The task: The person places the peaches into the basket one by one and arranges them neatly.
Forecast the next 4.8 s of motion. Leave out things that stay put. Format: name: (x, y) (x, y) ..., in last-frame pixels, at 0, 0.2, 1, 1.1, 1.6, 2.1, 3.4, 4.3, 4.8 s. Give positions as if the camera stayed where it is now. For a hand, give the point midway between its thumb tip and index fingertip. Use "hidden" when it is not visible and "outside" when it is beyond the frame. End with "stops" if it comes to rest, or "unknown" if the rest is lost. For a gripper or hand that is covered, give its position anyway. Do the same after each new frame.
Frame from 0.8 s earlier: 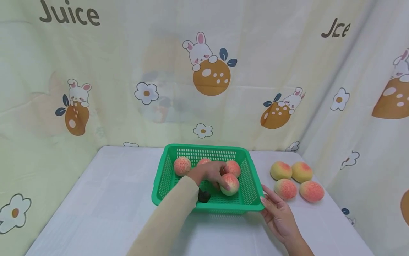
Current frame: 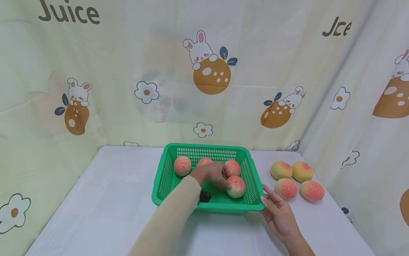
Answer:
left hand: (236, 182) (235, 181) (229, 171) (228, 171) (220, 165) (205, 163) (161, 175) (163, 180) (165, 180)

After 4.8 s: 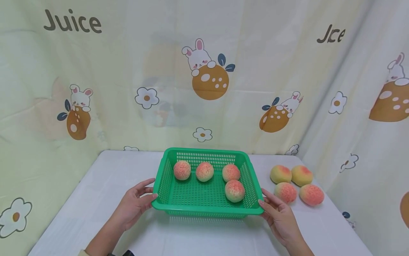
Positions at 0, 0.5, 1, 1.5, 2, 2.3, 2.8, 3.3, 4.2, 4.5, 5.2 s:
right hand: (264, 192) (273, 189) (279, 188) (288, 186) (299, 187) (307, 186) (316, 185) (321, 187) stops

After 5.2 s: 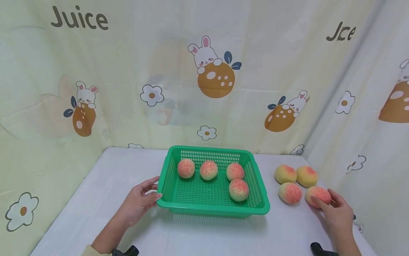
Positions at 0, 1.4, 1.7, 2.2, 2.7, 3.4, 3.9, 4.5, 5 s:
pink and cream peach: (318, 197) (315, 197) (312, 194) (302, 191) (291, 188) (274, 177) (260, 176) (245, 175) (235, 176)
right hand: (325, 189) (321, 187) (317, 185) (307, 184) (297, 180) (281, 171) (267, 169) (252, 169) (242, 169)

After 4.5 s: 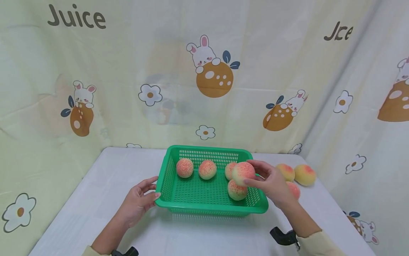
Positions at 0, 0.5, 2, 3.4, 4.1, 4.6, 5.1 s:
pink and cream peach: (243, 174) (234, 175) (215, 184) (210, 186) stops
right hand: (251, 168) (241, 168) (220, 177) (216, 181) stops

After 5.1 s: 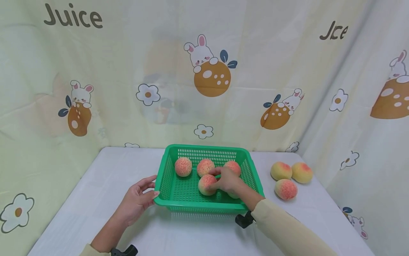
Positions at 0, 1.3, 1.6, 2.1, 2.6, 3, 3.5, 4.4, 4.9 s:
right hand: (214, 179) (220, 176) (229, 172) (249, 167) (272, 168) (288, 174) (296, 180) (290, 181) (289, 181)

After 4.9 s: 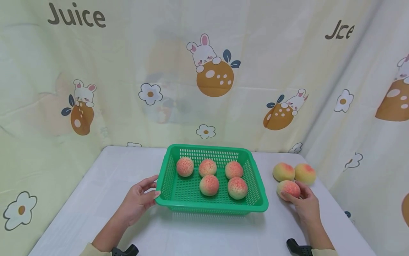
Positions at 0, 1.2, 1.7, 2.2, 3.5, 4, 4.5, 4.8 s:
pink and cream peach: (288, 191) (288, 192) (286, 192) (287, 193) (284, 190) (282, 188) (279, 186) (276, 185)
right hand: (292, 182) (293, 184) (290, 184) (291, 185) (289, 182) (287, 180) (283, 179) (281, 177)

